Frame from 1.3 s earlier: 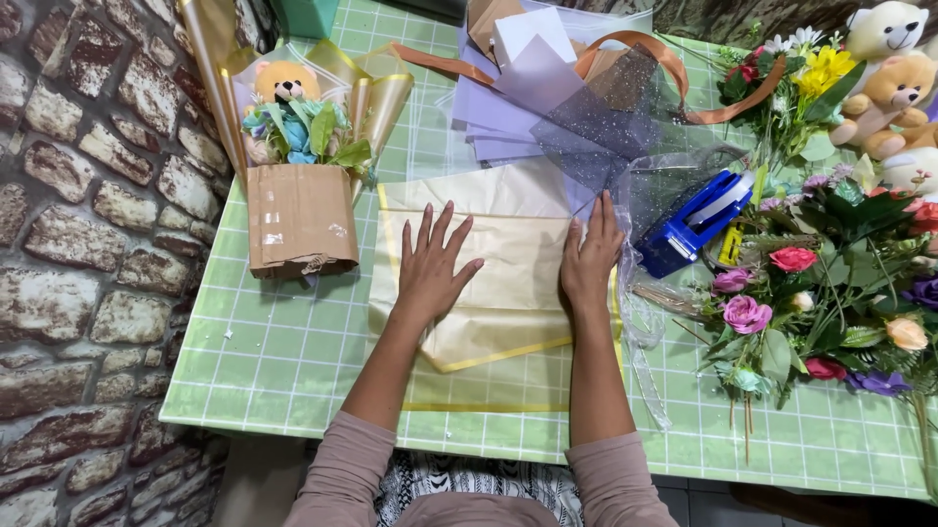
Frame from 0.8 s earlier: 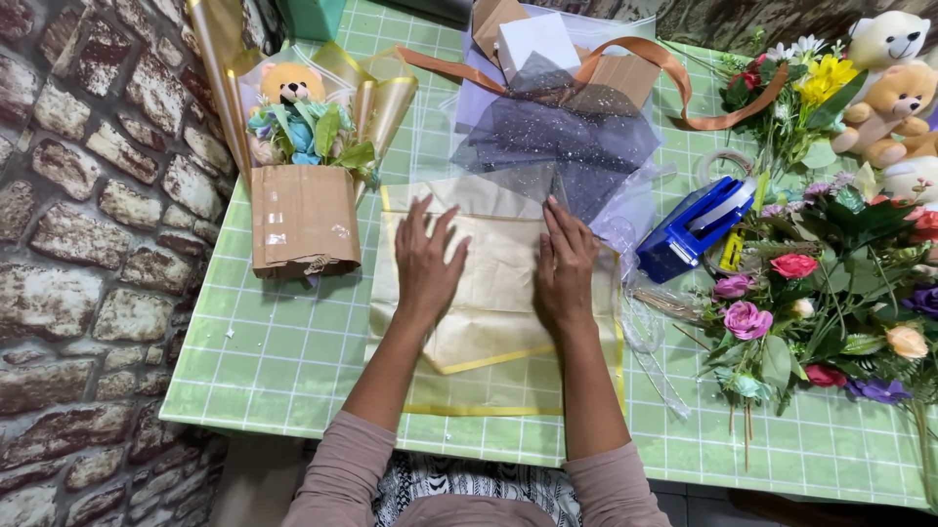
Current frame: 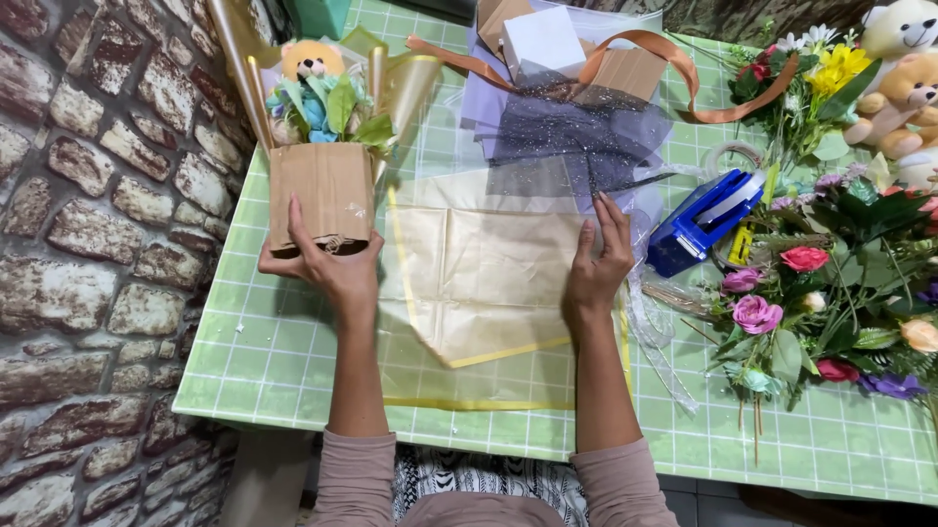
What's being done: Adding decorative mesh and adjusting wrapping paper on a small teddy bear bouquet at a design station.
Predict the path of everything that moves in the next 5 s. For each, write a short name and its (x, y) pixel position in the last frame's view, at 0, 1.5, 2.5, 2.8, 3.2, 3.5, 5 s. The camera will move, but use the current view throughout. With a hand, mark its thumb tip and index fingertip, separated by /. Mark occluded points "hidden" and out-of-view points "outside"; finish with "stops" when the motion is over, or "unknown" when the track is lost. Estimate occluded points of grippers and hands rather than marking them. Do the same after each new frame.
teddy bear bouquet with cardboard base: (321, 135) (529, 200) (521, 195) stops
black speckled mesh sheet: (569, 146) (697, 211) (473, 237) (462, 223) (503, 210) (518, 207) (534, 197)
left hand: (376, 233)/(295, 200) (498, 324)/(501, 283) (451, 238)/(452, 222) (465, 266)/(466, 250) (516, 251)/(512, 289) (537, 262)/(522, 301) (510, 236)/(502, 234)
right hand: (589, 221)/(594, 198) (685, 257)/(708, 240) (553, 246)/(540, 231) (533, 260)/(556, 217) (560, 266)/(563, 262) (577, 248)/(587, 246) (564, 240)/(575, 233)

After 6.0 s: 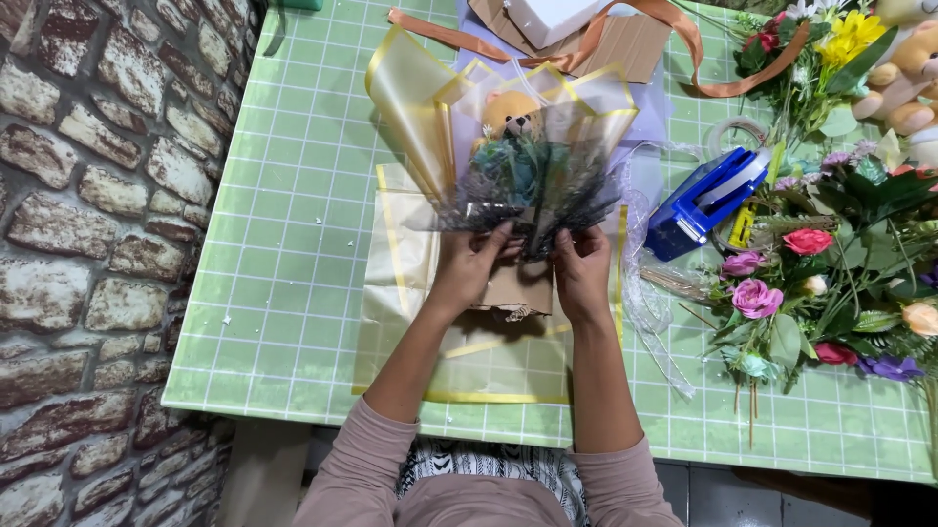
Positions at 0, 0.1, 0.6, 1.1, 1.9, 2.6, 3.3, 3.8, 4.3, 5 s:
black speckled mesh sheet: (525, 193) (521, 182) (526, 179) (477, 252) (480, 257) (492, 265) (494, 252) (491, 252) (492, 251) (491, 243)
left hand: (505, 224)/(508, 220) (482, 219)/(492, 221) (466, 212)/(466, 211) (335, 183)/(400, 143) (326, 203)/(329, 148) (428, 211)/(423, 207) (395, 228)/(374, 174) (394, 254)/(387, 209) (396, 235)/(387, 210) (381, 222)/(374, 223)
right hand: (560, 231)/(564, 217) (582, 219)/(582, 197) (606, 215)/(617, 211) (594, 216)/(612, 215) (592, 237)/(588, 202) (581, 236)/(580, 229) (587, 255)/(619, 199) (588, 276)/(602, 225) (580, 259)/(593, 220) (602, 242)/(607, 236)

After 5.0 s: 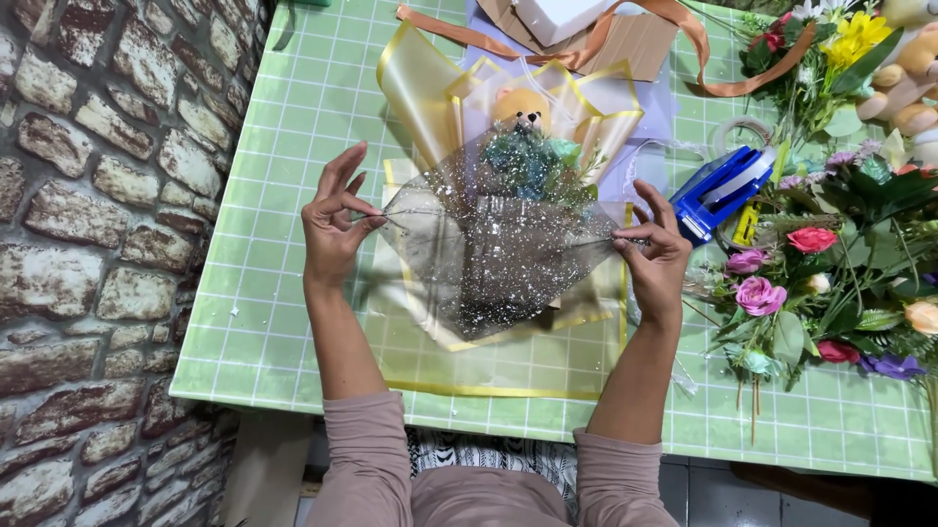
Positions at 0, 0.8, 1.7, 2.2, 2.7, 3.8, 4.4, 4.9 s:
black speckled mesh sheet: (498, 234) (502, 221) (467, 211) (550, 168) (509, 167) stops
left hand: (390, 212)/(382, 213) (357, 167)/(380, 149) (422, 187)/(382, 154) (495, 250)/(474, 160) (477, 211)/(466, 174) (516, 195)/(539, 204) (523, 192)/(553, 205) (522, 188)/(550, 196)
right hand: (608, 234)/(613, 229) (616, 227)/(620, 202) (528, 271)/(548, 214) (596, 210)/(592, 215) (577, 208)/(602, 184) (562, 181)/(561, 206) (546, 193)/(569, 196) (545, 194)/(605, 159)

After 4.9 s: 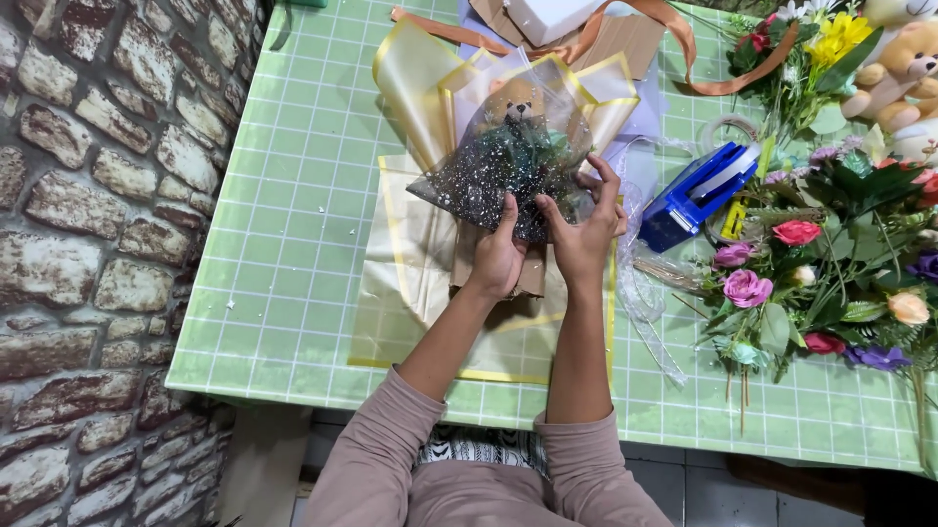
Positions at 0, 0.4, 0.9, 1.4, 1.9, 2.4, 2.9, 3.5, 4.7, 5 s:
black speckled mesh sheet: (501, 164) (496, 159) (471, 160) (515, 176) (520, 174) (537, 187) (497, 170) (506, 199) (464, 186) (483, 187)
left hand: (512, 187)/(540, 195) (481, 195)/(476, 180) (445, 195)/(471, 185) (533, 203)/(536, 246) (485, 212)/(485, 216) (531, 210)/(534, 176) (485, 213)/(511, 229) (496, 186)/(459, 208) (411, 186)/(389, 181) (448, 198)/(436, 170)
right hand: (533, 193)/(592, 159) (540, 192)/(603, 164) (509, 222)/(571, 145) (568, 203)/(566, 190) (565, 204)/(569, 193) (523, 209)/(542, 189) (535, 204)/(508, 176) (579, 194)/(588, 182) (598, 210)/(592, 178) (545, 199)/(537, 186)

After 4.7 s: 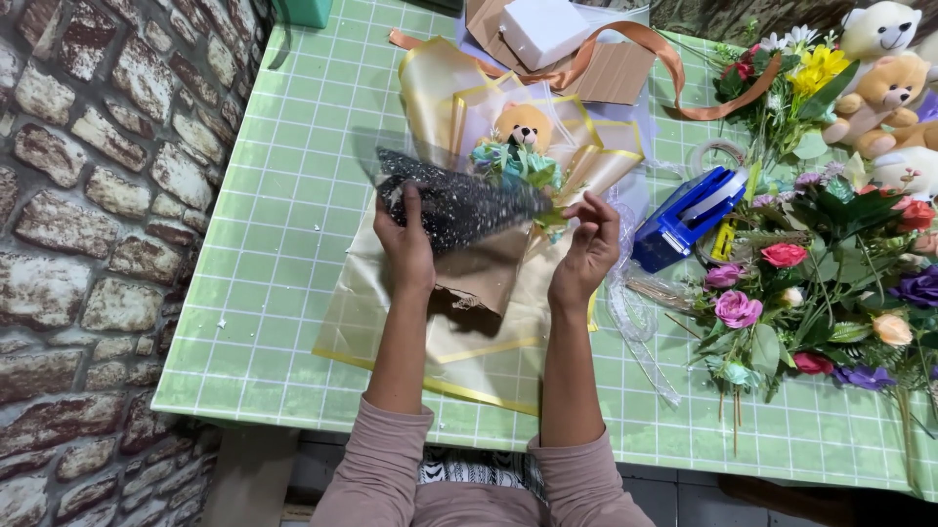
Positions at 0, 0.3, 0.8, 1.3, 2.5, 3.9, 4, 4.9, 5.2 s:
black speckled mesh sheet: (462, 201) (480, 202) (497, 188) (535, 183) (524, 200) (506, 186) (510, 185) (489, 180) (495, 177)
left hand: (409, 200)/(387, 194) (445, 212)/(434, 185) (447, 201)/(434, 171) (497, 208)/(498, 241) (464, 214)/(478, 225) (509, 233)/(472, 220) (515, 232)/(483, 213) (504, 228)/(509, 214) (480, 225)/(506, 214)
right hand: (593, 225)/(587, 194) (541, 214)/(533, 201) (632, 218)/(625, 180) (549, 212)/(571, 191) (542, 209)/(562, 194) (508, 226)/(510, 215) (513, 224)/(521, 214) (511, 231)/(512, 207) (510, 228)/(501, 206)

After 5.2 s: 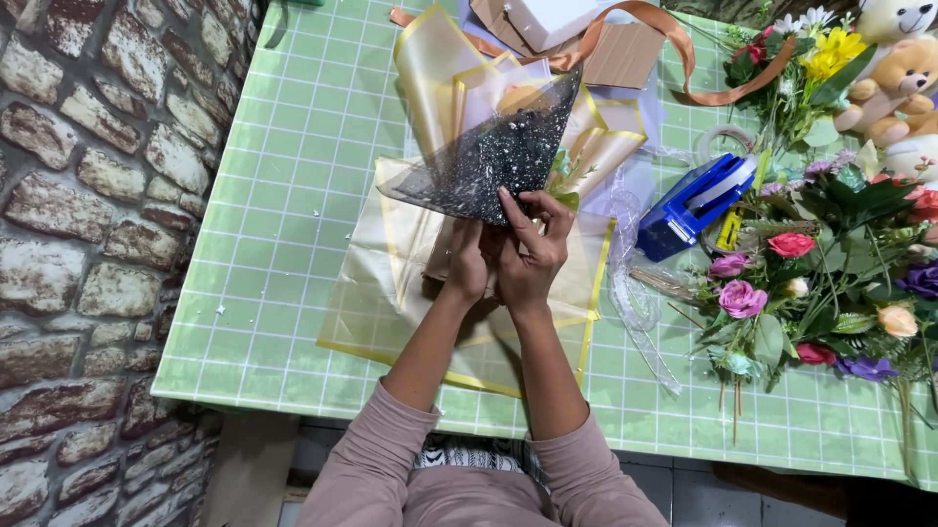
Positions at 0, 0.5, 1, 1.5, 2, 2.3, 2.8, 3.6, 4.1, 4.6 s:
black speckled mesh sheet: (498, 161) (501, 165) (523, 169) (523, 170) (528, 169) (531, 168) (556, 166) (517, 183) (519, 196) (518, 191)
left hand: (483, 211)/(510, 200) (490, 210)/(497, 197) (490, 200)/(479, 193) (498, 198)/(488, 198) (507, 204)/(503, 204) (513, 207)/(506, 201) (479, 226)/(465, 187) (483, 195)/(467, 189) (481, 203)/(446, 187) (476, 196)/(472, 158)
right hand: (513, 214)/(504, 191) (535, 210)/(539, 181) (549, 203)/(542, 201) (514, 216)/(512, 216) (525, 204)/(527, 209) (529, 208)/(544, 189) (555, 198)/(589, 195) (542, 202)/(559, 203) (539, 221)/(558, 184) (532, 213)/(565, 172)

